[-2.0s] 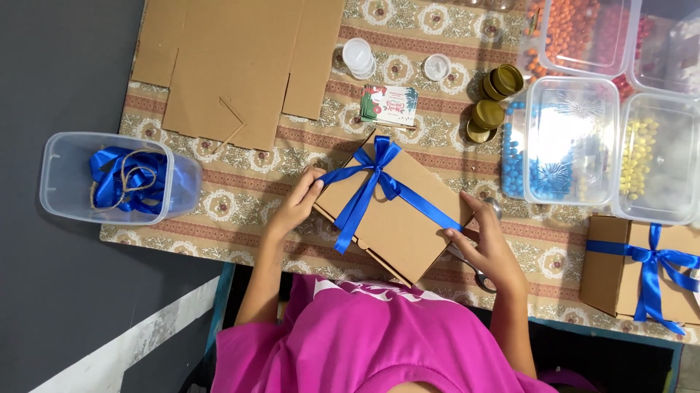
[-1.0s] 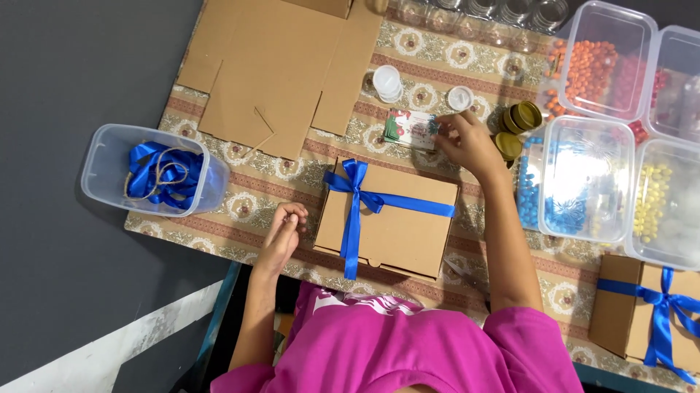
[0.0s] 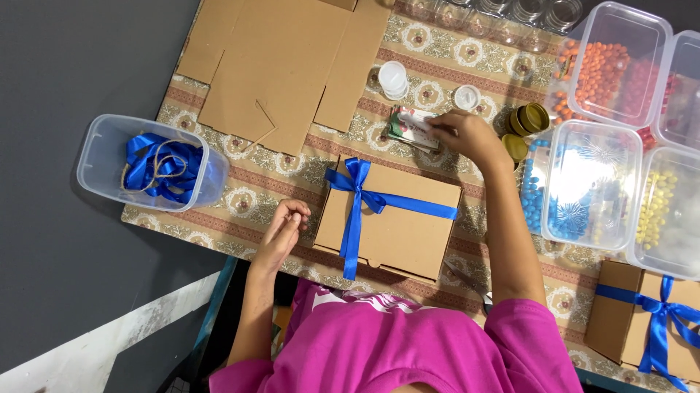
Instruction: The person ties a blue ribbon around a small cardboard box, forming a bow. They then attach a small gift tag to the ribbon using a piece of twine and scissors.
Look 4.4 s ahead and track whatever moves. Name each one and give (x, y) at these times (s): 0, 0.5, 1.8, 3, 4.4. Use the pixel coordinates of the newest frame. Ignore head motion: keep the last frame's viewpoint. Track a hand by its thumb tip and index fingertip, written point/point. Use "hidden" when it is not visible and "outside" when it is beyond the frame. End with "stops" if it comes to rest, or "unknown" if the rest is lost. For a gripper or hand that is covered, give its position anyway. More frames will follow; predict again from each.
printed Christmas gift tag: (416, 126) (413, 193) (292, 282) (311, 208) (379, 246)
long piece of jute twine: (156, 164) (156, 164) (170, 176) (300, 189) (442, 199)
left hand: (298, 213)/(303, 211) (336, 201)/(347, 189) (279, 285)/(265, 257) (299, 213)/(294, 206) (379, 232)/(370, 240)
right hand: (433, 134)/(431, 124) (429, 179)/(422, 181) (183, 158)/(171, 155) (314, 189)/(318, 182) (542, 165)/(554, 159)

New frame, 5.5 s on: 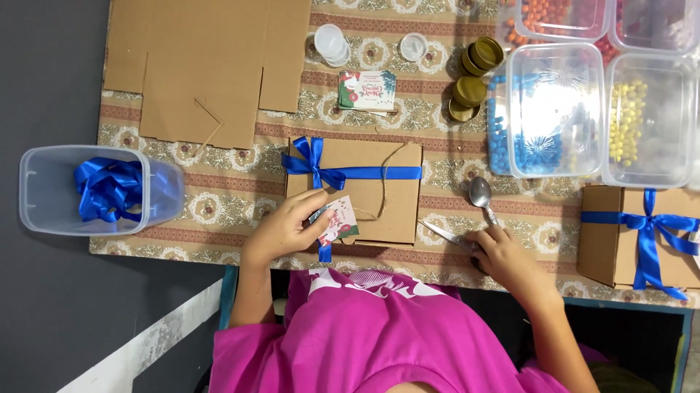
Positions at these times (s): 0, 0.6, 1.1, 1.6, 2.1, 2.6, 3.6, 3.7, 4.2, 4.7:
printed Christmas gift tag: (335, 221) (332, 222) (368, 247) (369, 240) (371, 241) (382, 234) (385, 236) (386, 236) (388, 232) (388, 249)
long piece of jute twine: (384, 188) (384, 187) (382, 181) (381, 184) (375, 181) (383, 181) (383, 189) (384, 189) (375, 199) (399, 216)
black-handled scissors: (459, 242) (462, 243) (472, 243) (453, 244) (423, 217) (428, 222) (433, 222) (434, 222) (431, 226) (425, 230)
left hand: (326, 213)/(324, 219) (328, 216)/(320, 216) (371, 229)/(376, 222) (374, 226)/(369, 222) (377, 226)/(371, 224) (383, 225)/(391, 219) (386, 228)/(394, 222) (385, 226)/(394, 220) (392, 221)/(391, 223) (392, 243)/(396, 242)
right hand: (473, 255)/(471, 239) (483, 271)/(480, 241) (486, 265)/(485, 243) (470, 261)/(446, 251) (440, 238)/(419, 222) (431, 245)/(423, 225) (431, 247)/(430, 229) (432, 246)/(430, 230) (444, 242)/(428, 238) (461, 243)/(425, 252)

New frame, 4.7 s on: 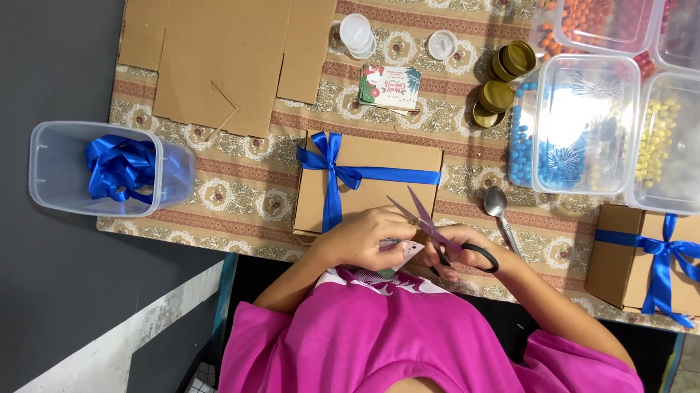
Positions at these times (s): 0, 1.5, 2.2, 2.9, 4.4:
printed Christmas gift tag: (398, 254) (369, 235) outside (58, 144) (374, 234)
long piece of jute twine: (411, 222) (374, 193) (71, 184) (76, 113) (73, 160)
short piece of jute twine: hidden hidden (415, 177) (413, 181) (430, 209)
black-handled scissors: (437, 237) hidden (467, 243) stops
left hand: (402, 249)/(406, 248) (371, 218)/(369, 226) outside (41, 142)/(27, 137) (369, 217)/(375, 204)
right hand: (473, 254)/(435, 258) (406, 233)/(413, 207) (434, 210)/(430, 201) (432, 215)/(429, 203) (430, 216)/(444, 214)

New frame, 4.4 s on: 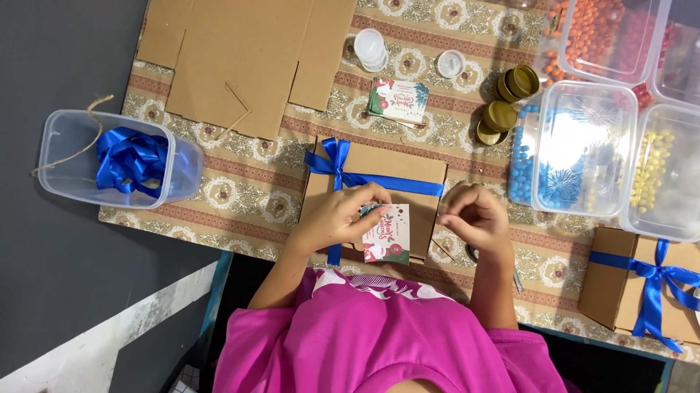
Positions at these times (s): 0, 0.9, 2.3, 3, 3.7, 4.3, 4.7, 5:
printed Christmas gift tag: (386, 233) (395, 238) (379, 223) (380, 236) (364, 248) (371, 246) (376, 251) (381, 251)
short piece of jute twine: (440, 213) (412, 210) (400, 199) (397, 201) (380, 215) (387, 213) (387, 199) (391, 198)
left hand: (383, 215)/(389, 204) (390, 216)/(401, 207) (381, 209)/(381, 199) (372, 216)/(371, 210) (357, 225)/(355, 224) (361, 227)/(380, 216) (360, 229)/(386, 210) (370, 226)/(389, 214)
right hand: (439, 219)/(453, 218) (421, 213)/(420, 210) (426, 196)/(424, 188) (420, 190)/(427, 185) (405, 206)/(404, 200) (418, 193)/(419, 189) (415, 191)/(421, 187) (418, 189)/(424, 185)

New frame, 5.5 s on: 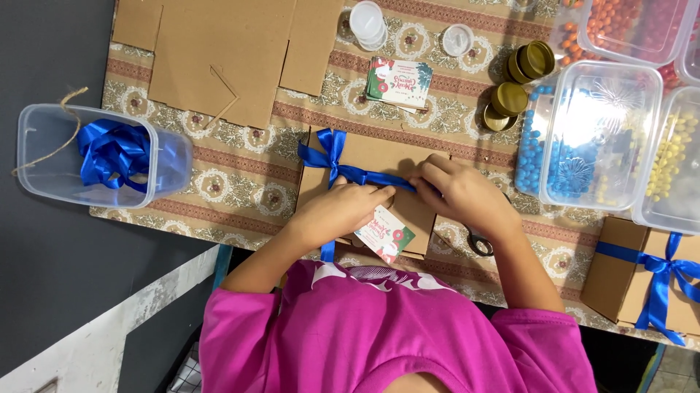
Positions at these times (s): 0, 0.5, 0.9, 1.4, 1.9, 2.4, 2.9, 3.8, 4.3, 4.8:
printed Christmas gift tag: (384, 234) (383, 234) (381, 233) (391, 209) (392, 214) (393, 217) (405, 206) stops
short piece of jute twine: hidden hidden hidden (407, 173) (384, 181) (389, 180) (394, 180) (390, 175) (395, 177) (405, 176)
left hand: (367, 209)/(392, 188) (365, 208)/(390, 189) (363, 203)/(390, 187) (377, 186)/(402, 166) (371, 187)/(387, 162) (377, 184)/(396, 158) (385, 178)/(401, 153) (379, 175)/(396, 147) (388, 179)/(387, 178) (399, 186)/(402, 182)
right hand: (421, 183)/(421, 178) (401, 177)/(395, 177) (397, 174)/(401, 169) (412, 172)/(416, 161) (401, 195)/(392, 190) (403, 195)/(394, 194) (407, 186)/(413, 180) (409, 185)/(404, 187) (411, 188)/(407, 185) (409, 184)/(412, 180)

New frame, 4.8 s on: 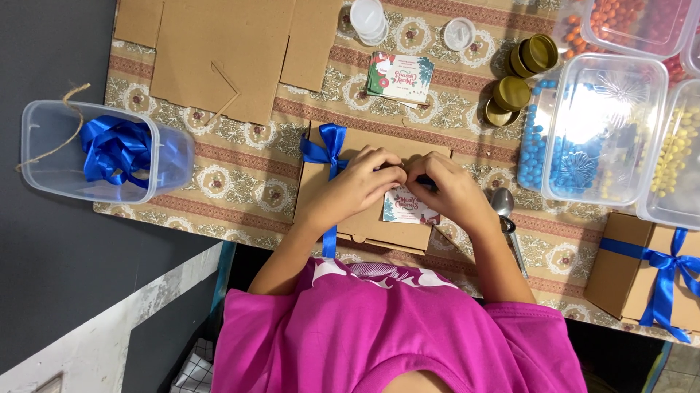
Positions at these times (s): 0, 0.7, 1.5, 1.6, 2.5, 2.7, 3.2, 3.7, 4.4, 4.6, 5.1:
printed Christmas gift tag: (410, 205) (409, 203) (391, 210) (393, 209) (402, 205) (403, 205) (407, 201) stops
short piece of jute twine: (405, 174) (399, 176) (394, 177) stops
left hand: (399, 184)/(402, 180) (393, 181)/(394, 177) (392, 179)/(389, 175) (392, 181)/(390, 175) (387, 186)/(394, 167) (383, 181)/(390, 172) (385, 168)/(385, 168) (385, 168)/(384, 168) (380, 169)/(381, 168) (381, 169)/(385, 168) (385, 170)/(388, 170)
right hand: (409, 182)/(412, 178) (410, 182)/(411, 178) (393, 183)/(398, 175) (397, 183)/(400, 174) (391, 189)/(397, 178) (392, 187)/(395, 178) (398, 183)/(398, 176) (406, 182)/(407, 179) (396, 185)/(405, 177) (394, 183)/(401, 175) (396, 180)/(399, 176)

